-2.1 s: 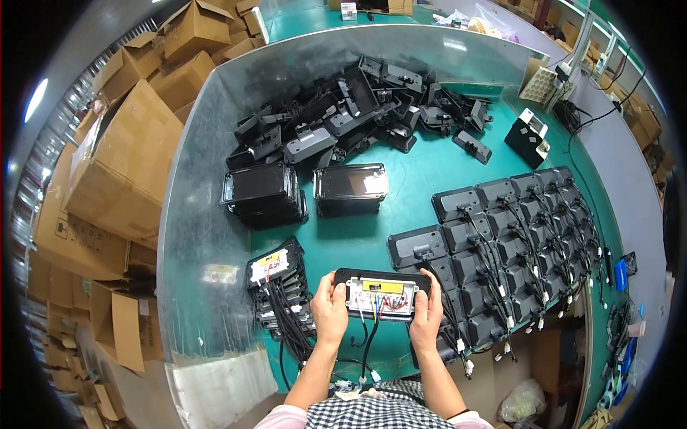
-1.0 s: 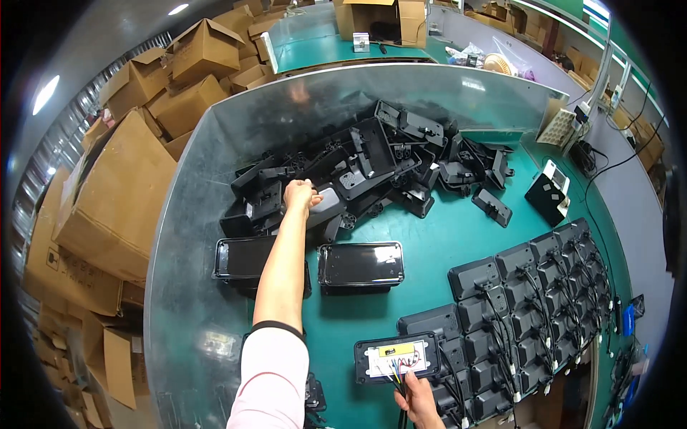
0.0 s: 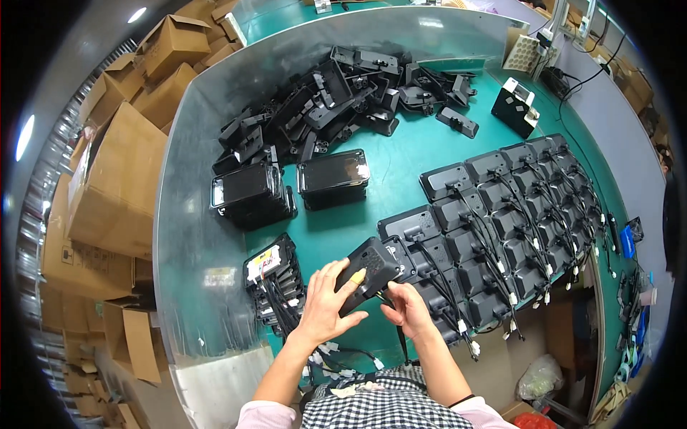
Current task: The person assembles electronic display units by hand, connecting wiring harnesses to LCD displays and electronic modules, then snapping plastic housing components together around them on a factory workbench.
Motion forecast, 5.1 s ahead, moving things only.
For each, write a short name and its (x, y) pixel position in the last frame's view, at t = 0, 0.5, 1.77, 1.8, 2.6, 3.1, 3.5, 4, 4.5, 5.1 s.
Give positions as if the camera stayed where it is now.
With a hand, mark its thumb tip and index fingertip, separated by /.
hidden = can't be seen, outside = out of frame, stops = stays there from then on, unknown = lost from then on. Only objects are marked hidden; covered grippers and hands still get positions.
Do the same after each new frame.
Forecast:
display module with yellow label and wires: (384, 268) hidden (378, 286) (377, 287) hidden hidden hidden hidden hidden hidden
black plastic back housing: (363, 275) (359, 270) (345, 287) (347, 283) (371, 290) (358, 291) (355, 306) (362, 309) (364, 311) (370, 312)
left hand: (362, 312)/(362, 274) (365, 307)/(350, 260) (356, 308)/(336, 274) (349, 306)/(329, 274) (377, 331)/(355, 280) (349, 323)/(350, 284) (343, 333)/(350, 296) (353, 335)/(371, 304) (337, 318)/(332, 297) (335, 304)/(334, 291)
right hand: (391, 283)/(383, 295) (372, 303)/(375, 291) (383, 307)/(391, 311) (383, 307)/(391, 311) (376, 313)/(380, 309) (386, 321)/(400, 304) (394, 322)/(404, 292) (390, 310)/(393, 290) (401, 312)/(405, 288) (404, 320)/(412, 293)

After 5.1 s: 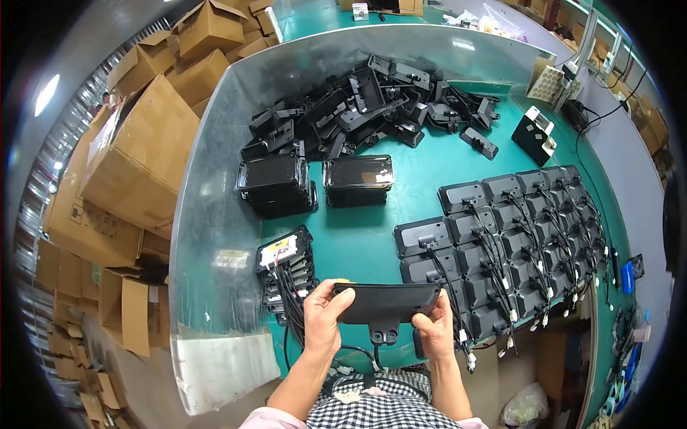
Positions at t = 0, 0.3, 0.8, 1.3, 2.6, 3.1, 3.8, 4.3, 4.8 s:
black plastic back housing: (386, 302) (391, 302) (382, 327) (381, 330) (398, 217) (392, 197) (415, 206) stops
stack of glossy black front covers: (357, 182) (357, 182) (357, 182) (357, 182) (357, 182) (350, 168) stops
left hand: (352, 294)/(352, 282) (382, 309)/(367, 283) (392, 339)/(381, 310) (384, 331)/(371, 310) (385, 215)/(379, 220) (380, 199)/(367, 197) (406, 215)/(382, 199) (394, 222)/(381, 209) (265, 260)/(265, 251)
right hand: (414, 318)/(424, 294) (423, 315)/(422, 291) (390, 327)/(385, 300) (400, 312)/(392, 291) (431, 284)/(438, 263) (422, 262)/(427, 245) (436, 281)/(443, 272) (430, 270)/(448, 253) (390, 151)/(393, 147)

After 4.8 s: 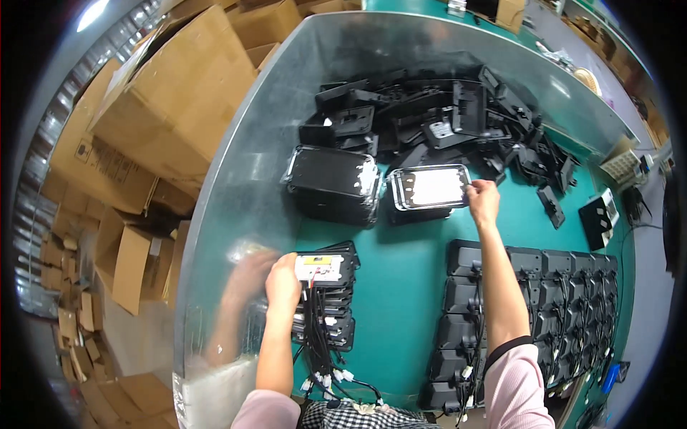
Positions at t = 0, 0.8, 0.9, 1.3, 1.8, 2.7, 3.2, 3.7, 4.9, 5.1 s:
glossy black front cover: (430, 187) (427, 317) (427, 320) (444, 320) (405, 335) (421, 416) outside outside (402, 363) (390, 351)
display module with yellow label and wires: (321, 267) (351, 279) (361, 286) (371, 293) (399, 343) outside outside outside (397, 352) (390, 353)
black plastic back housing: hidden hidden hidden hidden hidden hidden hidden hidden (327, 139) (328, 111)
left hand: (295, 267)/(296, 256) (288, 270)/(291, 257) (307, 269)/(304, 254) (354, 267)/(349, 261) (365, 302)/(361, 302) (342, 421)/(346, 398) (406, 391)/(409, 362) (327, 357)/(319, 343) (318, 129)/(318, 126) (320, 109)/(321, 104)
right hand: (472, 188)/(475, 184) (457, 344)/(450, 328) (457, 347)/(450, 330) (457, 348)/(459, 335) (437, 367)/(436, 340) outside/(491, 422) outside outside (386, 366)/(382, 365) (375, 380)/(389, 371)

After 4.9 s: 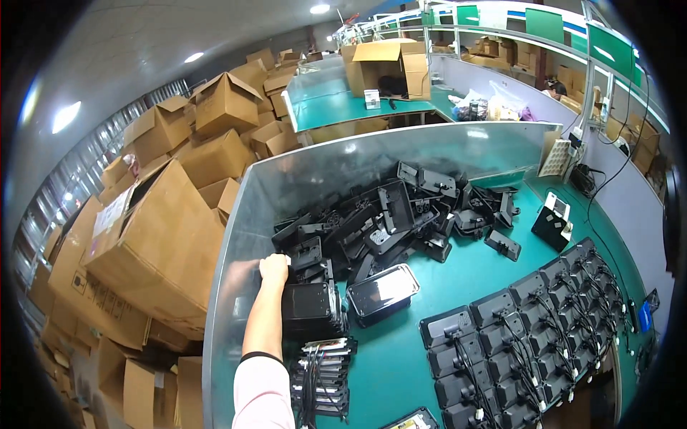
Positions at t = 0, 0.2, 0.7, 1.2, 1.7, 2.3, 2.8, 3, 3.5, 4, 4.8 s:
glossy black front cover: outside (406, 425) (400, 427) hidden hidden hidden hidden hidden hidden hidden hidden
black plastic back housing: (292, 268) (285, 249) (401, 415) outside outside outside outside outside outside outside outside
left hand: (283, 261)/(282, 258) (278, 248)/(278, 244) (368, 421)/(371, 414) outside outside outside outside outside outside outside outside

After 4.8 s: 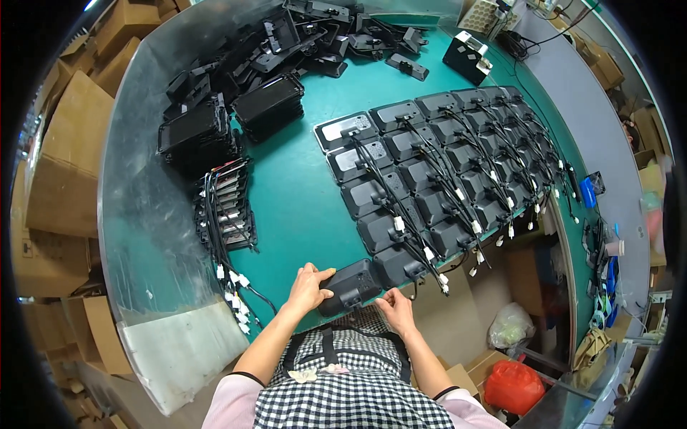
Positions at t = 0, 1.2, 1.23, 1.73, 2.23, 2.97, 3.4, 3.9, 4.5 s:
glossy black front cover: (267, 100) (264, 94) (268, 90) (319, 171) (310, 204) (254, 184) (254, 177) (307, 131) (405, 154)
display module with yellow label and wires: (224, 171) (224, 180) (225, 179) (197, 205) (288, 237) (250, 190) (258, 184) (316, 143) (423, 179)
left hand: (330, 296)/(334, 270) (194, 189)/(194, 188) (192, 190)/(192, 189) (152, 208)/(153, 203) (257, 195)/(256, 203) (198, 180)/(196, 167) (210, 182)/(200, 166) (257, 161)/(257, 128) (210, 91)/(203, 92)
right hand: (378, 300)/(385, 302) (307, 82)/(313, 82) (308, 82)/(316, 84) (362, 185)/(356, 179) (352, 201)/(349, 189) (292, 182)/(298, 158) (307, 167)/(304, 155) (309, 166)/(302, 154) (424, 177)/(416, 188)

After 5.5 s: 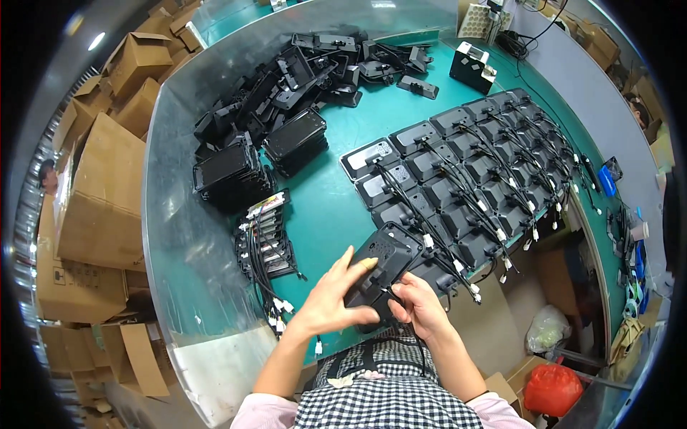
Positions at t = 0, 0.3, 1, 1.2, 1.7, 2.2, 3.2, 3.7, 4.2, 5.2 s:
glossy black front cover: hidden hidden hidden hidden hidden hidden (495, 336) (487, 310) (445, 258) (440, 238)
display module with yellow label and wires: hidden hidden hidden hidden hidden hidden (495, 336) (487, 310) (445, 260) (440, 238)
black plastic back housing: (378, 268) (379, 263) (377, 281) (369, 296) (381, 300) (400, 274) (406, 242) hidden hidden hidden
black plastic back housing: (295, 68) (295, 68) (295, 68) (295, 68) (295, 68) (295, 68) (295, 68) (295, 68) (295, 68) (312, 62)
left hand: (376, 309)/(370, 260) (378, 304)/(375, 254) (367, 320)/(372, 273) (356, 328)/(365, 286) (371, 333)/(371, 289) (388, 314)/(400, 292) (412, 233)/(400, 224) (565, 210)/(565, 191) (327, 92)/(315, 84) (314, 83)/(310, 79)
right hand: (394, 286)/(385, 277) (384, 301)/(381, 273) (392, 323)/(399, 307) (404, 318)/(428, 265) (403, 332)/(420, 269) (401, 332)/(427, 269) (485, 358)/(502, 334) (478, 342)/(489, 320) (447, 300)/(455, 275) (440, 267)/(444, 245)

